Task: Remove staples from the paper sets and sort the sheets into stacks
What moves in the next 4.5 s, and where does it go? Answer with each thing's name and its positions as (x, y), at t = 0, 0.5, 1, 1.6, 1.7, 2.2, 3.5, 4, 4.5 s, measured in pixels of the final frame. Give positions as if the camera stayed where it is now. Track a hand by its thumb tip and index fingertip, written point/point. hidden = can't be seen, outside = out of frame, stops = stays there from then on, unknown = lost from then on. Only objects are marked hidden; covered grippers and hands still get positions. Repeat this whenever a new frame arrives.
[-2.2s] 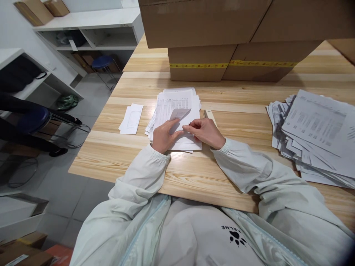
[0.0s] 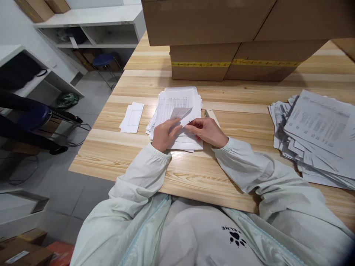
hole-punched paper set: hidden hidden hidden hidden hidden hidden (187, 124) (185, 118) (182, 116)
sheet with printed table: (176, 107) (176, 107) (176, 107) (176, 108) (176, 108) (176, 107) (175, 108) (173, 100) (163, 98)
left hand: (180, 126)/(181, 120) (181, 127)/(181, 120) (181, 127)/(181, 120) (182, 127)/(180, 120) (182, 127)/(181, 120) (182, 129)/(181, 120) (177, 126)/(179, 127) (173, 124)/(175, 122) (163, 120)/(165, 120)
right hand: (184, 126)/(187, 131) (185, 126)/(187, 131) (186, 127)/(188, 131) (186, 127)/(187, 131) (185, 127)/(188, 131) (184, 126)/(191, 130) (193, 130)/(197, 135) (205, 100)/(194, 113) (200, 102)/(193, 116)

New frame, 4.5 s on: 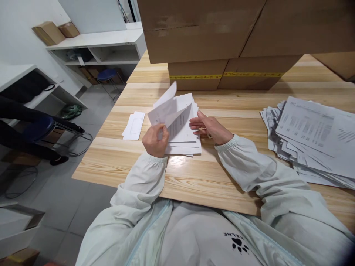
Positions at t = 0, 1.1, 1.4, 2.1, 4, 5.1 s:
hole-punched paper set: (180, 122) (227, 61) (200, 100) (190, 120) (187, 145) (182, 137)
sheet with printed table: (163, 106) (158, 102) (162, 118) stops
left hand: (163, 127)/(165, 126) (157, 128)/(164, 121) (180, 135)/(184, 130) (173, 128)/(176, 125) (163, 128)/(172, 123) (171, 128)/(170, 121)
right hand: (196, 110)/(191, 122) (234, 87)/(234, 90) (219, 95)/(221, 98) (214, 101)/(219, 104) (190, 122)/(190, 126) (196, 116)/(198, 127)

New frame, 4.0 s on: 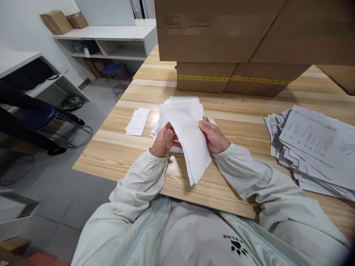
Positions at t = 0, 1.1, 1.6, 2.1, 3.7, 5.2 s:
hole-punched paper set: (191, 144) (188, 135) (181, 141) (191, 134) (206, 152) (206, 166)
left hand: (171, 125)/(178, 122) (179, 125)/(176, 119) unknown
right hand: (197, 121)/(195, 126) (204, 116)/(204, 127) (194, 137)/(187, 131) (208, 115)/(199, 123) unknown

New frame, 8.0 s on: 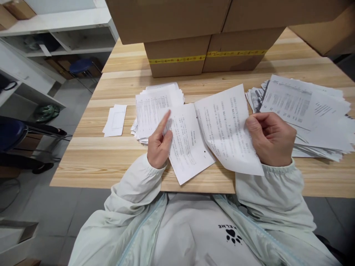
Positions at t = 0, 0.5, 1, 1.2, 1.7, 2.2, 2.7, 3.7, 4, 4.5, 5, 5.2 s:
hole-punched paper set: (204, 137) (189, 147) (194, 152) (202, 156) (199, 146) (221, 160) (241, 151) (225, 157) (226, 157) (221, 158) stops
cream stapler: (195, 111) (195, 111) (195, 111) (195, 111) (195, 111) (195, 111) (195, 111) (194, 115) (195, 118) (193, 119) (194, 118) (192, 113)
left hand: (175, 131)/(170, 114) (182, 138)/(187, 131) (183, 133)/(195, 129) (189, 139)/(195, 138) (177, 127)/(186, 123) (194, 150)/(183, 126) (207, 144)/(213, 139) (200, 144)/(204, 139) (200, 144)/(202, 138) (199, 142)/(200, 137) (198, 143)/(200, 138) (199, 143)/(201, 140)
right hand: (248, 118)/(247, 123) (202, 148)/(190, 149) (209, 143)/(195, 143) (219, 133)/(206, 133) (213, 138)/(209, 131) (225, 140)/(231, 151) (238, 131)/(248, 142) (191, 113)/(188, 114) (192, 113)/(191, 114) (184, 109)/(186, 113) (183, 109)/(182, 109) (218, 112)/(217, 103)

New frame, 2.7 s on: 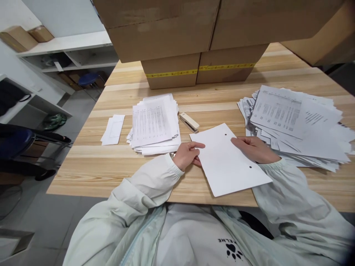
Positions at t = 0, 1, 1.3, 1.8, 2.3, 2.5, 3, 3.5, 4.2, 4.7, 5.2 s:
hole-punched paper set: (227, 160) (213, 167) (214, 167) (209, 168) (210, 169) (210, 166) (274, 116) (260, 116) stops
cream stapler: (189, 121) (185, 125) (185, 127) (184, 129) (183, 128) (174, 125) stops
left hand: (199, 153)/(205, 147) (193, 152)/(196, 148) (192, 152)/(194, 147) (191, 151)/(192, 146) (191, 151)/(192, 146) (191, 152)/(193, 149) (179, 142)/(181, 134) (159, 141)/(158, 129) (146, 131)/(146, 118) (161, 138)/(163, 131) (158, 132)/(160, 131)
right hand: (228, 140)/(239, 151) (184, 123)/(181, 124) (184, 123)/(184, 123) (177, 119)/(180, 122) (176, 119)/(175, 119) (206, 123)/(206, 113) (276, 131)/(277, 130) unknown

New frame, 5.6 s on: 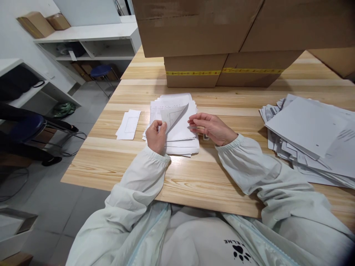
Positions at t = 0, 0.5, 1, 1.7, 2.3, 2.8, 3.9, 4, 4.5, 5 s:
sheet with printed table: (168, 116) (168, 116) (138, 102) hidden hidden hidden hidden (161, 118) stops
white paper set with handwriting: (181, 129) (184, 128) (177, 113) (170, 112) (171, 118) (174, 117) (173, 116) (174, 116) (202, 125) (204, 136)
left hand: (165, 123)/(165, 127) (169, 127)/(172, 123) (137, 120)/(131, 109) (169, 126)/(177, 122) (163, 122)/(173, 115) (167, 125)/(177, 119) (156, 116)/(175, 117) (160, 117)/(174, 118) (175, 140)/(184, 127) (177, 142)/(185, 129)
right hand: (191, 121)/(190, 120) (186, 120)/(186, 118) (192, 121)/(191, 114) (190, 123)/(188, 115) (174, 145)/(176, 140) (171, 147)/(176, 141) (176, 142)/(176, 145) (177, 142)/(177, 146) (227, 140)/(226, 139) (225, 147)/(224, 142)

